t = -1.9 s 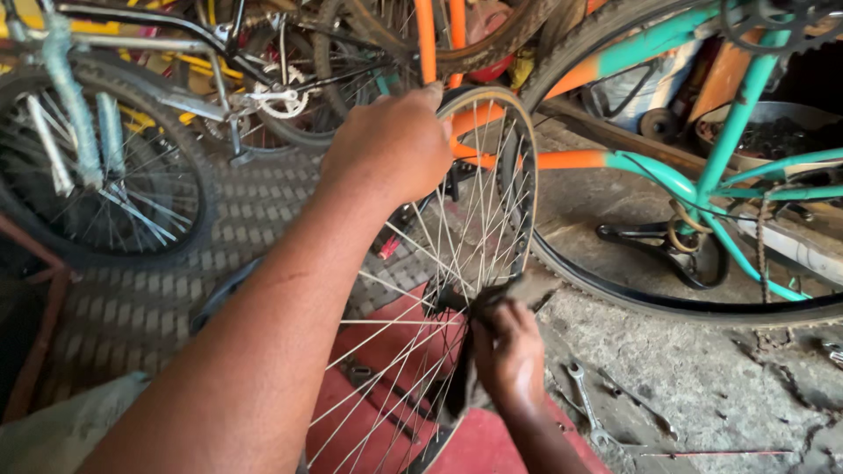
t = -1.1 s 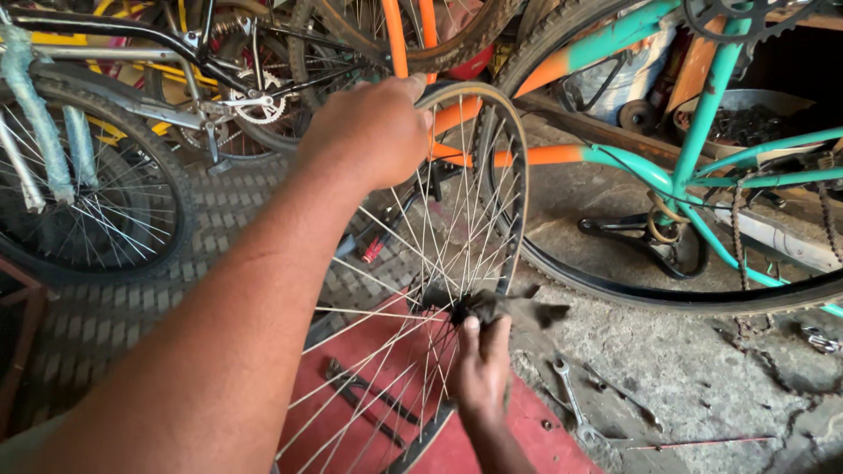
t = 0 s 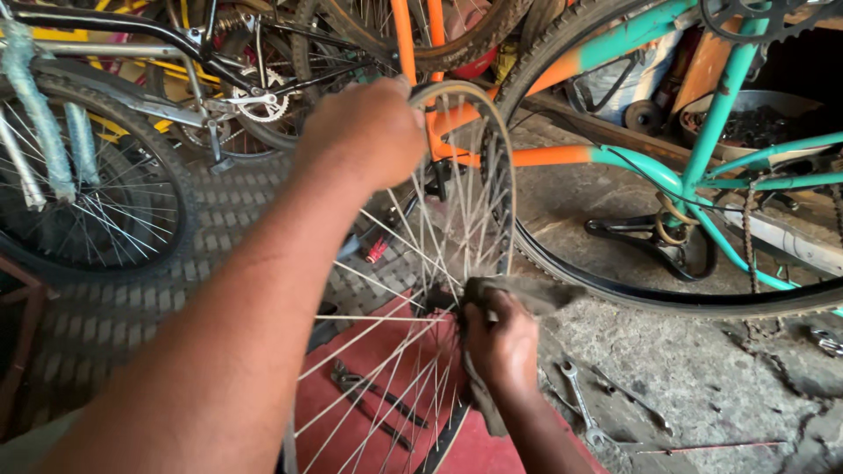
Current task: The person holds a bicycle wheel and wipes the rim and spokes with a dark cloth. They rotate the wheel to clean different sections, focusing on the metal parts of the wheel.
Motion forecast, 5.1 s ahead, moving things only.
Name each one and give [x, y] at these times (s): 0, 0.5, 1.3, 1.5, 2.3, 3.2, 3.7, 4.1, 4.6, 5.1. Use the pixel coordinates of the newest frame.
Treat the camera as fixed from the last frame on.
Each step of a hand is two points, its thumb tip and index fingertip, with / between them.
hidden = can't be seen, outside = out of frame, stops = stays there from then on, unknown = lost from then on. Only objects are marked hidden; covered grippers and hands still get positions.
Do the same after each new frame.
tireless spoked bicycle wheel: [432, 303] [441, 313] [424, 290] [426, 285] [424, 289] [411, 287] [412, 287] [409, 286] [404, 290] [398, 292]
dark cloth: [490, 316] [479, 347] [479, 311] [466, 312] [467, 338] [461, 336] [454, 363] [464, 305] [474, 337] [468, 336]
left hand: [418, 114]/[405, 103] [442, 145]/[420, 122] [396, 150]/[364, 145] [407, 152]/[371, 148] [422, 164]/[387, 156] [358, 149]/[337, 160] [353, 151]/[332, 160] [382, 165]/[358, 167] [400, 182]/[371, 170] [400, 174]/[360, 142]
right hand: [474, 305]/[483, 293] [493, 299]/[487, 305] [494, 283]/[494, 279] [463, 300]/[469, 291] [485, 285]/[488, 284] [475, 306]/[480, 290] [449, 312]/[455, 306] [441, 302]/[438, 276] [481, 321]/[473, 299] [477, 325]/[466, 305]

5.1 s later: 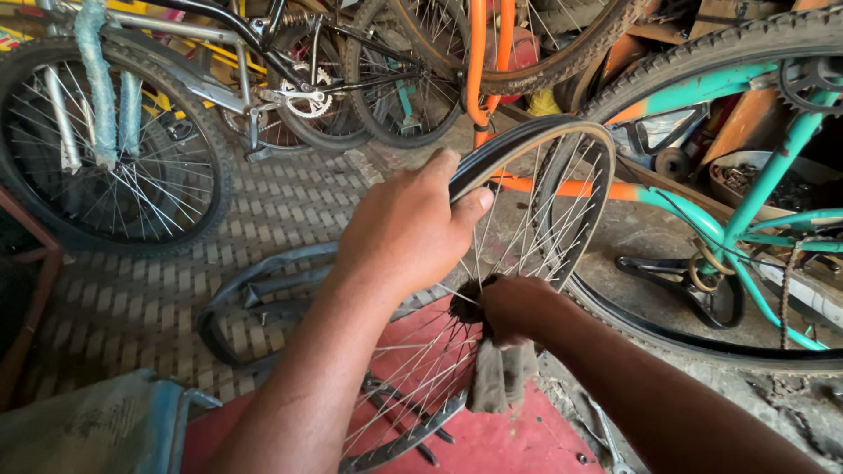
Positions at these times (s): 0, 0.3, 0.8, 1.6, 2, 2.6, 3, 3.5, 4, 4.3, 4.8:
tireless spoked bicycle wheel: [466, 303] [470, 298] [470, 290] [494, 288] [642, 181] [692, 148] [706, 156] [676, 127] [624, 172] [612, 153] [593, 222]
dark cloth: [498, 355] [497, 355] [500, 350] [497, 348] [556, 238] [605, 239] [651, 241] [638, 236] [616, 245] [613, 268] [645, 263]
left hand: [488, 188]/[446, 152] [476, 181]/[444, 178] [468, 163]/[446, 136] [473, 150]/[449, 102] [497, 203]/[465, 190] [639, 138]/[579, 112] [661, 157]/[590, 82] [620, 114]/[487, 119] [542, 118]/[556, 119] [483, 98]/[495, 110] [571, 105]/[566, 117]
right hand: [509, 345]/[497, 324] [497, 332]/[478, 311] [491, 316]/[471, 295] [502, 320]/[507, 302] [634, 197]/[630, 202] [688, 209]/[683, 196] [689, 216]/[691, 208] [692, 199]/[696, 186] [663, 214]/[650, 204] [643, 249]/[633, 245] [678, 211]/[653, 212]

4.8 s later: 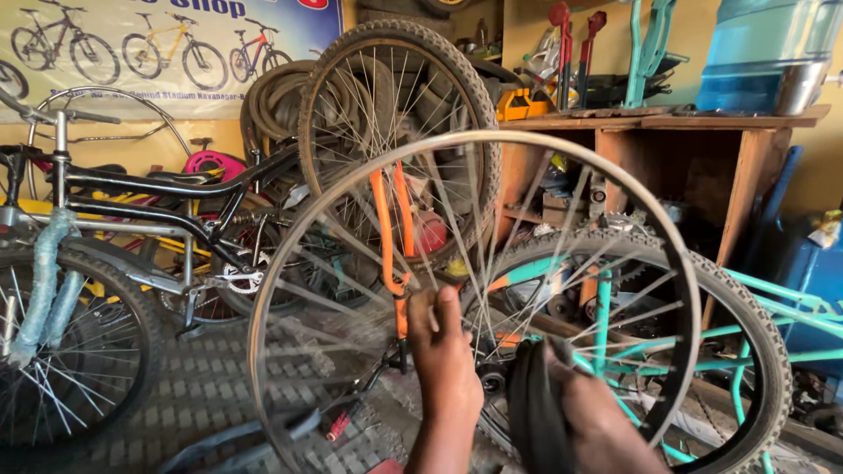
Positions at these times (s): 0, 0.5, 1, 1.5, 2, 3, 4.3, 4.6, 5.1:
tireless spoked bicycle wheel: [477, 374] [527, 335] [488, 346] [469, 346] [487, 375] [479, 380] [497, 395] [493, 391] [500, 398]
dark cloth: [537, 402] [543, 391] [523, 399] [550, 401] [523, 437] [512, 449] [535, 463] [521, 471] outside
left hand: [445, 292]/[446, 297] [443, 336]/[400, 347] [447, 335]/[455, 335] [427, 326]/[436, 331] [443, 342]/[458, 372] [432, 346]/[451, 370] [450, 356]/[456, 395] [443, 354]/[460, 371] [451, 355]/[460, 387]
right hand: [547, 355]/[534, 357] [572, 327]/[564, 320] [545, 350]/[541, 342] [543, 398]/[548, 350] [516, 435]/[499, 393] [516, 442]/[518, 383] [524, 449]/[509, 403] [511, 450]/[512, 411] [519, 451]/[529, 408]

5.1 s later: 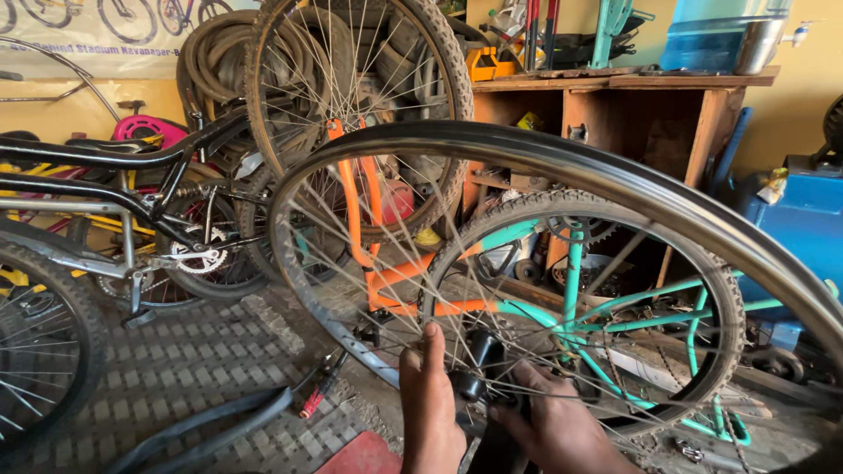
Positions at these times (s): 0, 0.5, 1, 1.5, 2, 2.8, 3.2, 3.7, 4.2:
tireless spoked bicycle wheel: [477, 365] [469, 364] [449, 343] [468, 356] [477, 357] [415, 350] [437, 345] [456, 343] [457, 354]
dark cloth: [501, 441] [510, 442] [527, 414] [506, 414] [501, 424] [526, 403] [536, 405] [505, 413] [504, 419]
left hand: [427, 326]/[436, 356] [427, 322]/[428, 334] [465, 337]/[416, 329] [496, 349]/[448, 347] [485, 348]/[441, 349] [395, 331]/[389, 338] [387, 328]/[404, 336] [399, 339]/[432, 342] [395, 340]/[427, 347]
right hand: [497, 414]/[505, 372] [520, 410]/[524, 372] [536, 395]/[523, 359] [498, 417]/[489, 363] [497, 414]/[473, 367] [564, 360]/[578, 340] [541, 384]/[544, 354] [496, 406]/[502, 344] [491, 410]/[493, 369]

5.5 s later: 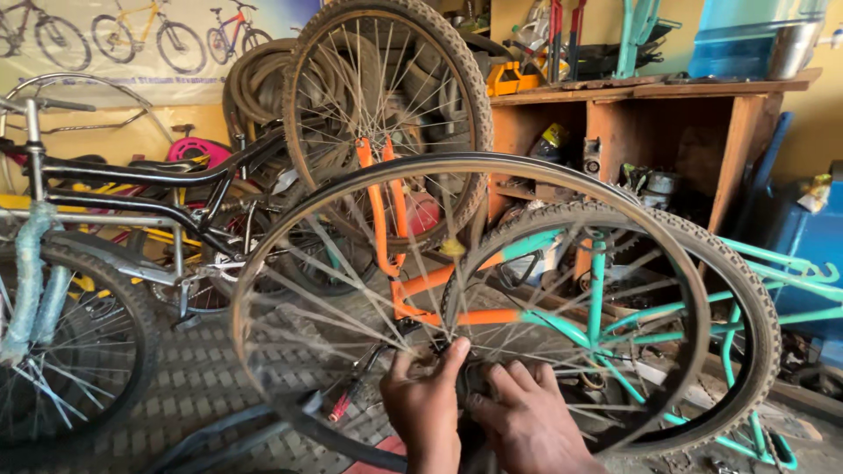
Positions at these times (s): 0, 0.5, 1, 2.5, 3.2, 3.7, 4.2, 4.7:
tireless spoked bicycle wheel: [450, 362] [447, 362] [476, 320] [471, 316] [458, 286] [430, 291] [416, 297] [410, 298]
dark cloth: [479, 415] [535, 398] [533, 363] [507, 366] outside outside stops
left hand: [461, 341]/[443, 354] [412, 323]/[416, 352] [413, 314]/[411, 317] [475, 371]/[427, 346] [472, 346]/[414, 331] [449, 352]/[391, 338] [441, 351]/[420, 371] [436, 357]/[421, 352]
right hand: [489, 425]/[470, 401] [535, 377]/[544, 367] [502, 376]/[533, 349] [521, 394]/[502, 359] [525, 470]/[521, 449] outside outside outside

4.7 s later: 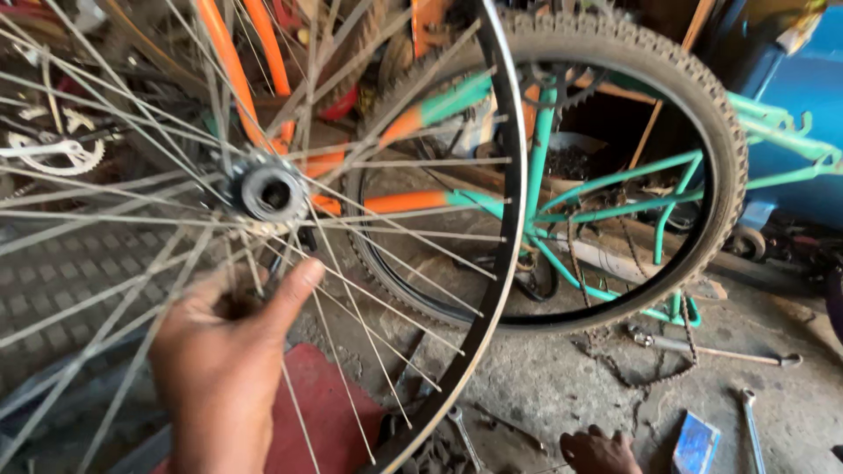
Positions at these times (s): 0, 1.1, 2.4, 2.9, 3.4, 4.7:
tireless spoked bicycle wheel: [259, 188] [349, 209] [358, 216] [366, 220] [352, 212] [345, 208]
thin red spoke: hidden [655, 207] [560, 292] [570, 255] [714, 199] [628, 211]
left hand: [309, 273]/[290, 265] [394, 277]/[345, 293] [395, 280]/[346, 271] [399, 287]/[352, 266] [385, 279]/[320, 266] [373, 286]/[310, 278]
right hand: [560, 449]/[558, 444] [496, 234]/[506, 220] [442, 267]/[446, 264] [442, 255]/[446, 250] [556, 216]/[565, 207] [564, 266]/[582, 255]

